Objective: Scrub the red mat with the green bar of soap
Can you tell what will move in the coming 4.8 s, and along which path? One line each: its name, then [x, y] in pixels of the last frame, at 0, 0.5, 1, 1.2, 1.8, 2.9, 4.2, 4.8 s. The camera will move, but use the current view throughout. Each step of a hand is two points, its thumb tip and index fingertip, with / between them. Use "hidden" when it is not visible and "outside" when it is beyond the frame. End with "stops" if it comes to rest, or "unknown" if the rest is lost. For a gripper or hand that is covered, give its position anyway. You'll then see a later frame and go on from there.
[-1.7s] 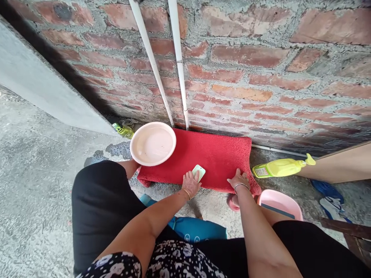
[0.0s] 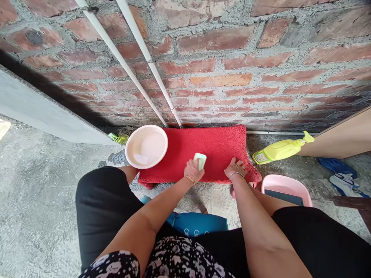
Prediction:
pale green scrubbing brush: [199, 161] [212, 170] [215, 168] [207, 158] [205, 154] [213, 170] [215, 166] [218, 163]
left hand: [203, 171]/[198, 160] [213, 180]/[211, 167] [216, 178]/[214, 164] [210, 166]/[206, 155] [207, 163]/[203, 153] [216, 180]/[211, 167] [216, 176]/[215, 164] [216, 173]/[219, 162]

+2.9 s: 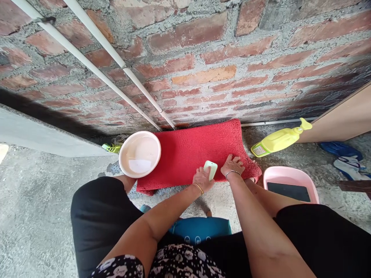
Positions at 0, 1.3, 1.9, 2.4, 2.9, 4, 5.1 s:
pale green scrubbing brush: [210, 170] [212, 166] [215, 163] [181, 144] [184, 142] [212, 152] [200, 172]
left hand: [214, 180]/[208, 167] [213, 177]/[211, 163] [213, 174]/[215, 162] [187, 149]/[179, 143] [190, 148]/[183, 142] [214, 161]/[212, 149] [203, 174]/[202, 168]

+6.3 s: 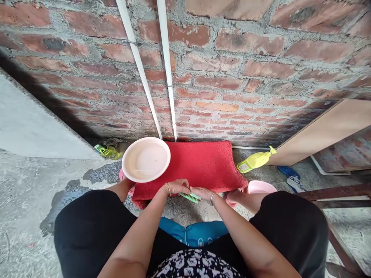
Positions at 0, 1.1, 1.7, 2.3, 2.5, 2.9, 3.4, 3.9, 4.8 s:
pale green scrubbing brush: [190, 196] [198, 171] [218, 170] [228, 170] [210, 164] [226, 167] [201, 159] [240, 171] [211, 179]
left hand: [190, 194]/[187, 189] [175, 186]/[167, 177] [176, 185]/[168, 177] stops

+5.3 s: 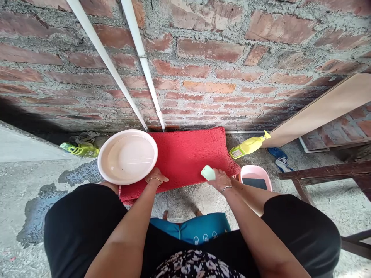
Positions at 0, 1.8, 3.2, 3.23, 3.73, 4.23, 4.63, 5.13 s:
pale green scrubbing brush: [209, 174] hidden [196, 169] [196, 169] [213, 170] [210, 167] [198, 169] [221, 164]

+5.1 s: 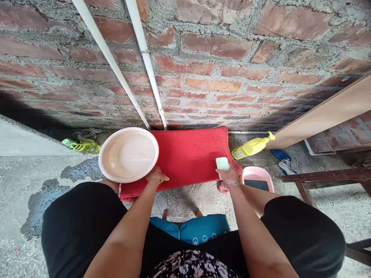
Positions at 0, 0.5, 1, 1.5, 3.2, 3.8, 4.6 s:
pale green scrubbing brush: [223, 164] [208, 160] [207, 155] [204, 152] hidden [181, 141] [182, 161]
right hand: [216, 170]/[225, 166] [206, 166]/[212, 160] [203, 160]/[211, 156] [201, 157]/[207, 151] unknown

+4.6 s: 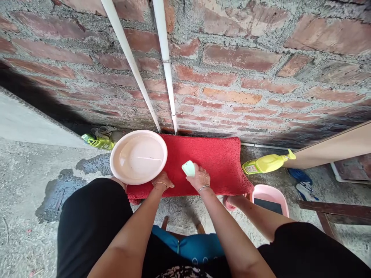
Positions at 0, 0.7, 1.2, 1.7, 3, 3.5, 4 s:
pale green scrubbing brush: [189, 169] [240, 180] [209, 181] [240, 190] [220, 187] [226, 193] [218, 186]
left hand: [173, 187]/[167, 177] [174, 187]/[168, 178] [173, 187]/[165, 176] [171, 186]/[167, 179] [176, 204]/[170, 180] [178, 203]/[173, 181] [178, 203]/[174, 181]
right hand: [188, 177]/[194, 163] [234, 182]/[243, 177] [206, 188]/[215, 178] [232, 191]/[243, 191] [217, 195]/[225, 184] [223, 201]/[232, 192] [215, 196]/[224, 185]

